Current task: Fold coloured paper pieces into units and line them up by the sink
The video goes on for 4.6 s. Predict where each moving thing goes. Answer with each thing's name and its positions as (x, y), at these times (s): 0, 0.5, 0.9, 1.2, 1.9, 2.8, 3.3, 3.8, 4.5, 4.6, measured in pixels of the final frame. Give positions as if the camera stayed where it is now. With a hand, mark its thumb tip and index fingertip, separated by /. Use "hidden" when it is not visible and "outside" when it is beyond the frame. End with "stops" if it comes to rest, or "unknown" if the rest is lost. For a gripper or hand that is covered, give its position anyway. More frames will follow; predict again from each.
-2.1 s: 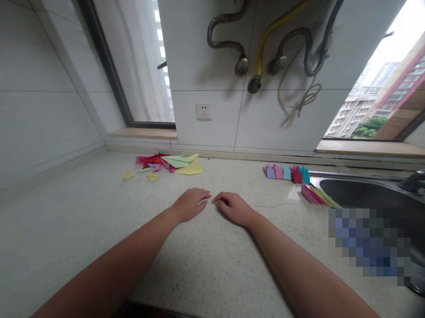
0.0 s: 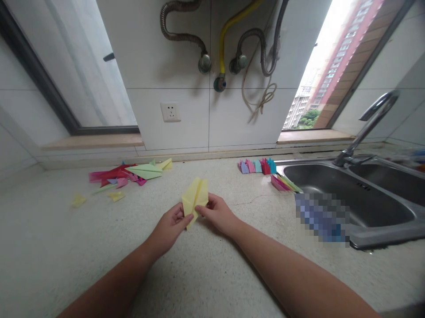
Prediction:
yellow paper airplane: (195, 198) (190, 192) (190, 190) (192, 190) (195, 191) (197, 189) stops
left hand: (195, 217)/(196, 208) (186, 207)/(188, 203) (186, 207)/(188, 201) (187, 210)/(187, 207) (190, 214)/(190, 209) (191, 214)/(189, 211) (190, 214)/(188, 211) (187, 211)/(187, 208) stops
right hand: (195, 209)/(193, 202) (199, 202)/(197, 198) (200, 201)/(198, 198) (198, 203)/(197, 200) (200, 201)/(198, 199) (204, 196)/(202, 194) (206, 195)/(204, 196) (206, 194)/(205, 197) (207, 197)/(203, 196) (211, 197)/(202, 196)

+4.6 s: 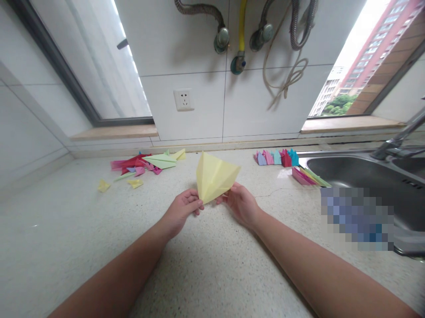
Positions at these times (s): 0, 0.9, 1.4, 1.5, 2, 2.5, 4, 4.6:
yellow paper airplane: (214, 177) (210, 186) (216, 182) (220, 178) (244, 166) (242, 166) (229, 178) (234, 171)
left hand: (203, 201)/(202, 198) (208, 206)/(207, 195) (206, 203)/(205, 197) (205, 202)/(205, 198) (206, 204)/(207, 203) stops
right hand: (228, 188)/(219, 186) (215, 194)/(211, 189) (224, 183)/(223, 182) (228, 180)/(227, 178) (247, 168)/(244, 165) (245, 168)/(243, 166) (240, 171)/(241, 170) (239, 175)/(239, 170)

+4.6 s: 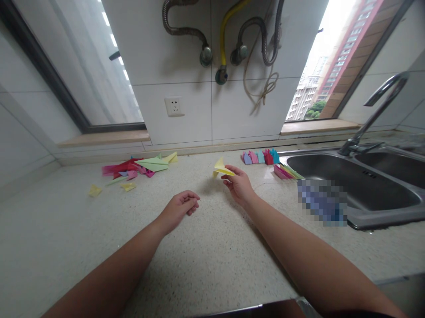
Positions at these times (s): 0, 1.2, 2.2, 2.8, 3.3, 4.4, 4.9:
yellow paper airplane: (221, 169) (200, 182) (200, 187) (209, 172) (220, 162) (220, 162) (213, 183)
left hand: (198, 200)/(198, 200) (191, 196)/(188, 187) (189, 195)/(191, 194) (182, 188)/(183, 190) (186, 192)/(187, 193) (189, 195)/(190, 196) (190, 196)/(190, 198)
right hand: (225, 171)/(225, 167) (215, 182)/(215, 183) (213, 184)/(214, 186) (226, 173)/(225, 174) (223, 172)/(225, 175) (221, 173)/(220, 173) (215, 183)/(216, 178)

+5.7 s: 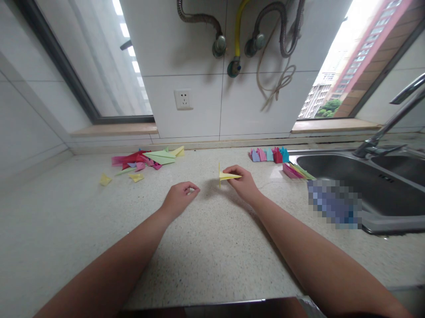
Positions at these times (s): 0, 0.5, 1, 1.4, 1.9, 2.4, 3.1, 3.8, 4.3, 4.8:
yellow paper airplane: (225, 176) (225, 176) (224, 162) (223, 168) (221, 168) (207, 182) (219, 191) (258, 249) (280, 236) (364, 200)
left hand: (198, 190)/(198, 192) (199, 190)/(198, 192) (199, 191)/(199, 193) (199, 192)/(199, 193) (201, 190)/(199, 183) (198, 186)/(200, 183) (202, 190)/(203, 185) (220, 217)/(223, 209) (224, 228)/(228, 208) (226, 233)/(230, 219)
right hand: (226, 178)/(225, 174) (225, 177)/(225, 174) (228, 171)/(228, 169) (229, 169)/(227, 165) (223, 177)/(221, 173) (216, 188)/(210, 181) (241, 182)/(240, 174) (268, 231)/(263, 224) (293, 230)/(287, 211) (368, 209)/(371, 198)

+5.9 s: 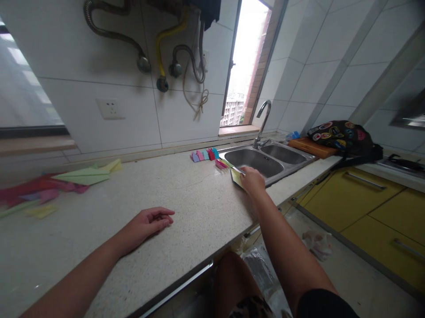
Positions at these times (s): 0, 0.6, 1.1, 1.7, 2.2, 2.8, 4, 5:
small yellow origami crane: (41, 211) (41, 211) (41, 211) (41, 211) (41, 211) (41, 211) (141, 194) (140, 198)
left hand: (170, 221)/(175, 214) (171, 219)/(175, 214) (170, 219)/(174, 215) (167, 214)/(171, 212) (134, 199)/(140, 194) (45, 214)/(44, 201) (136, 195)/(139, 189) (139, 201)/(138, 187)
right hand: (242, 174)/(241, 169) (238, 175)/(235, 173) (222, 169)/(220, 166) (151, 197)/(144, 195) (149, 197)/(143, 196) (150, 197)/(143, 196) (142, 194)/(142, 190) (142, 193)/(143, 192)

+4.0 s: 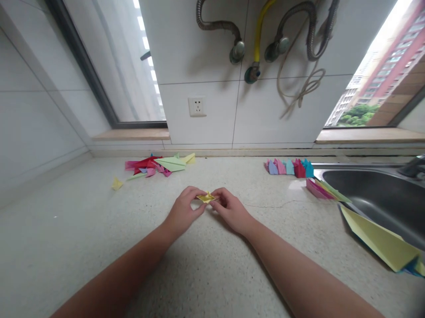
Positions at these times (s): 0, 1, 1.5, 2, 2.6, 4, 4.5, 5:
right hand: (211, 203)/(211, 197) (210, 202)/(211, 200) (212, 200)/(213, 201) (211, 200)/(214, 203) (208, 207)/(211, 202) (210, 203)/(213, 207) (209, 203)/(210, 203) (212, 199)/(210, 199)

